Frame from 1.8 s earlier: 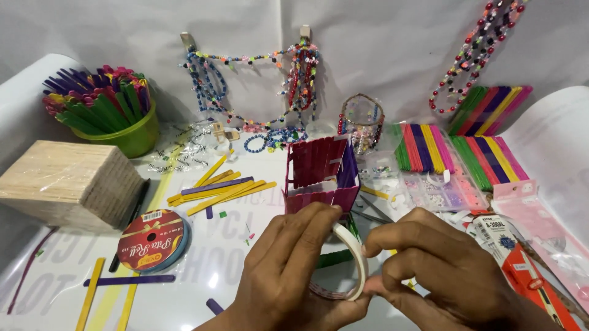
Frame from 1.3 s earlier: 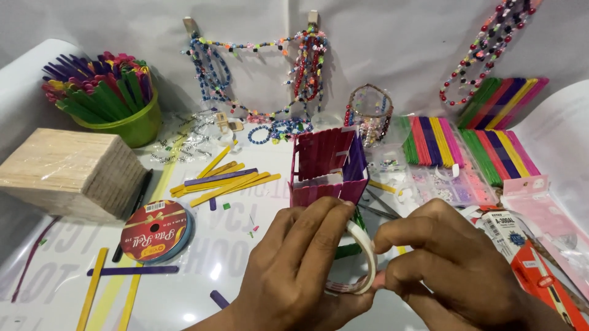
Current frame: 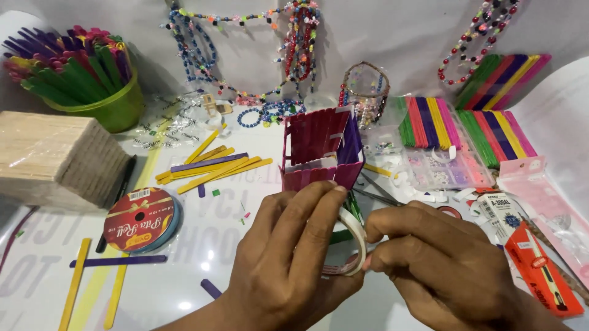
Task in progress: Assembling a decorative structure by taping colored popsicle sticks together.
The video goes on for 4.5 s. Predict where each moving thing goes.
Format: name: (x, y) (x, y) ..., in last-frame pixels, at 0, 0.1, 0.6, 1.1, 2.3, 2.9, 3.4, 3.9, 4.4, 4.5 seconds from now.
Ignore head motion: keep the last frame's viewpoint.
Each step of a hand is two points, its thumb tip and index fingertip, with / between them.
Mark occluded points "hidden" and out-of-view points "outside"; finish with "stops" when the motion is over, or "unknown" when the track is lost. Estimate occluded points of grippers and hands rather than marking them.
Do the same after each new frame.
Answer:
left hand: (358, 242)/(337, 194) (359, 246)/(339, 195) (372, 253)/(340, 191) (366, 246)/(334, 187) (359, 239)/(336, 191) (363, 255)/(339, 189) (364, 261)/(341, 197) (373, 258)/(339, 190) (369, 266)/(342, 191) (370, 268)/(345, 193)
right hand: (374, 249)/(375, 260) (375, 247)/(376, 261) (367, 268)/(368, 223) (358, 260)/(364, 230) (381, 241)/(377, 275) (393, 248)/(377, 271) (387, 254)/(380, 280) (366, 267)/(364, 221) (378, 254)/(381, 231) (388, 244)/(381, 223)

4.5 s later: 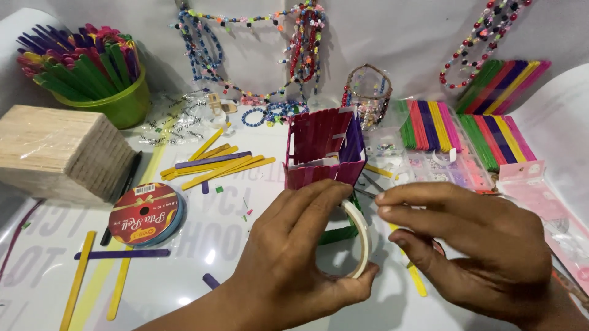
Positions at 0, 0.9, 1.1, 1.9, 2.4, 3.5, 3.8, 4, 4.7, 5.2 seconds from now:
white double-sided tape roll: (342, 239) (360, 269) (358, 256) (359, 259) (366, 249) (379, 274) (378, 278) (379, 278) (348, 230) (378, 247)
yellow popsicle stick: (407, 259) (407, 259) (407, 259) (407, 259) (407, 259) (411, 192) (412, 174) (432, 176) (311, 182) (336, 211)
left hand: (372, 264)/(349, 189) (375, 279)/(368, 215) (379, 269)/(357, 200) (397, 296)/(382, 222) (380, 293)/(396, 240) (406, 314)/(416, 250) (402, 325)/(412, 257) (400, 327)/(410, 252) (389, 301)/(359, 190) outside/(370, 214)
right hand: (390, 240)/(383, 220) (383, 272)/(390, 258) (413, 274)/(416, 267) (460, 295)/(439, 237) (410, 229)/(405, 216) (387, 229)/(376, 206) (432, 175)/(423, 168) (462, 159)/(460, 150) (436, 281)/(404, 208) (381, 275)/(385, 240)

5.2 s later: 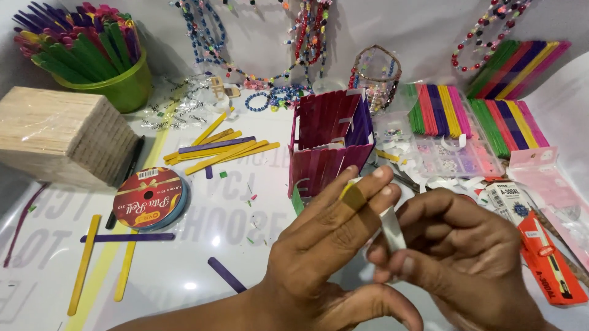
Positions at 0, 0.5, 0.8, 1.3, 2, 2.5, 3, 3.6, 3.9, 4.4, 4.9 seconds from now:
white double-sided tape roll: (390, 234) (416, 260) (449, 248) (466, 206) (412, 278) (406, 282) (417, 289) (413, 282) (417, 286) stops
yellow popsicle stick: (352, 196) (422, 240) (298, 106) (285, 130) (398, 231) (382, 231) (394, 234) (389, 244) (394, 252) (392, 254) (391, 247)
left hand: (420, 323)/(385, 200) (407, 285)/(413, 230) (314, 176)/(325, 137) (276, 136)/(312, 117) (381, 235)/(396, 220) (374, 240)/(383, 237) (385, 254)/(392, 220) (384, 254)/(393, 231) (386, 259)/(397, 237) (383, 258)/(395, 239) (383, 252)/(394, 235)
right hand: (393, 263)/(396, 228) (408, 262)/(401, 238) (469, 234)/(460, 218) (496, 167)/(477, 172) (409, 257)/(399, 273) (385, 248)/(385, 266) (396, 253)/(386, 263) (383, 257)/(390, 274) (383, 260)/(398, 282) (382, 268)/(399, 287) (386, 261)/(406, 287)

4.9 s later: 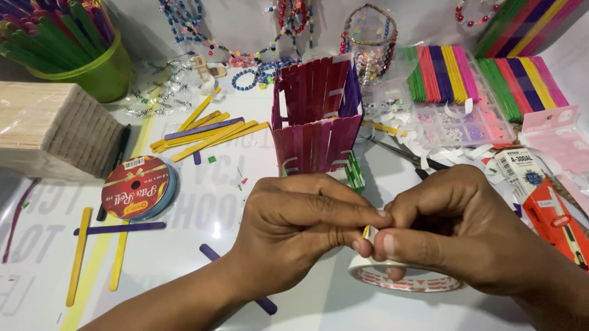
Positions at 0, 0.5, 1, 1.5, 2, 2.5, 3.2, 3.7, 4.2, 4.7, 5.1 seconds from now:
white double-sided tape roll: (407, 273) (406, 277) (395, 250) (387, 230) (381, 223) (401, 237) (441, 271) (437, 286) (415, 257) (410, 254) (405, 241)
yellow popsicle stick: (366, 233) (366, 245) (359, 214) (353, 185) (351, 179) (355, 183) (378, 212) (363, 230) (364, 231) (366, 229) (359, 232)
left hand: (368, 236)/(380, 216) (366, 246)/(381, 222) (372, 227)/(383, 201) (343, 190)/(343, 170) (328, 174)/(331, 167) (332, 183)/(333, 181) (366, 253)/(375, 217) (358, 253)/(364, 221) (349, 253)/(367, 238) (354, 261)/(371, 244) (359, 255)/(370, 237)
right hand: (375, 244)/(398, 270) (367, 255)/(389, 276) (364, 227)/(389, 247) (371, 256)/(358, 206) (372, 223)/(346, 195) (376, 206)/(359, 195) (381, 238)/(380, 242) (377, 261)/(378, 266) (367, 260)/(381, 272) (366, 263)/(379, 275) (362, 263)/(386, 275)

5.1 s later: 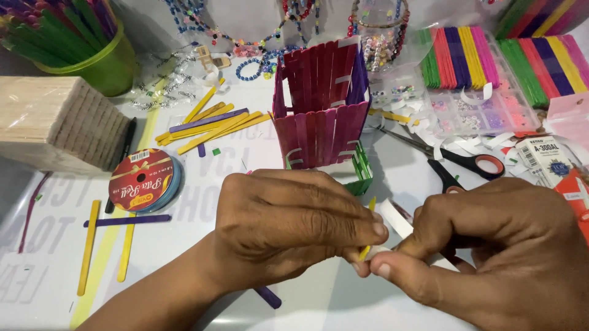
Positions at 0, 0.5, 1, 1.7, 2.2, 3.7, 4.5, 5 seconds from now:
white double-sided tape roll: (419, 239) (424, 246) (426, 230) (414, 239) (409, 236) (441, 225) (431, 235) (432, 229)
yellow popsicle stick: (368, 230) (374, 237) (387, 212) (367, 193) (353, 189) (312, 168) (317, 159) (326, 165)
left hand: (368, 255)/(379, 236) (363, 270)/(388, 260) (390, 284)/(389, 231) (346, 192)/(343, 190) (331, 187)/(330, 185) (266, 160)/(276, 154) (251, 157)/(262, 154) (263, 170)/(277, 167)
right hand: (372, 262)/(398, 275) (376, 261)/(402, 278) (384, 236)/(407, 250) (396, 257)/(373, 195) (394, 263)/(369, 193) (401, 198)/(388, 178) (403, 199)/(400, 191) (402, 197)/(401, 183)

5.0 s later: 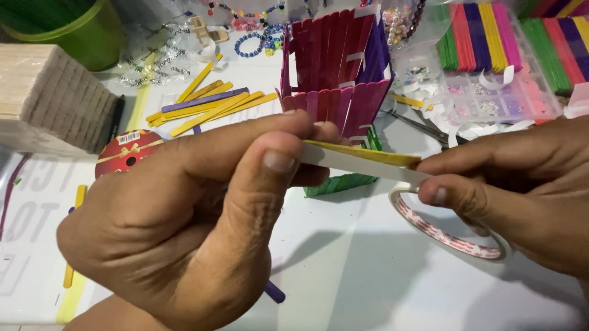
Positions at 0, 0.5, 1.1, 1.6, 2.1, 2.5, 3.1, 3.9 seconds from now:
white double-sided tape roll: (449, 222) (448, 220) (452, 223) (482, 220) (441, 231) (456, 247) (456, 218) (456, 227)
yellow popsicle stick: (345, 151) (349, 157) (354, 160) (335, 161) (376, 258) (396, 248) (392, 225) (393, 253)
left hand: (270, 156)/(285, 152) (281, 159)/(299, 158) (261, 155)/(286, 157) (242, 83)/(316, 123) (364, 284)/(368, 255) (380, 268)/(363, 276) (387, 237)/(390, 237) (393, 265)/(393, 263)
right hand: (417, 188)/(415, 172) (415, 188)/(414, 162) (423, 188)/(417, 158) (434, 187)/(429, 183) (398, 260)/(393, 258) (415, 261)/(400, 260) (408, 233)/(405, 235) (422, 264)/(400, 242)

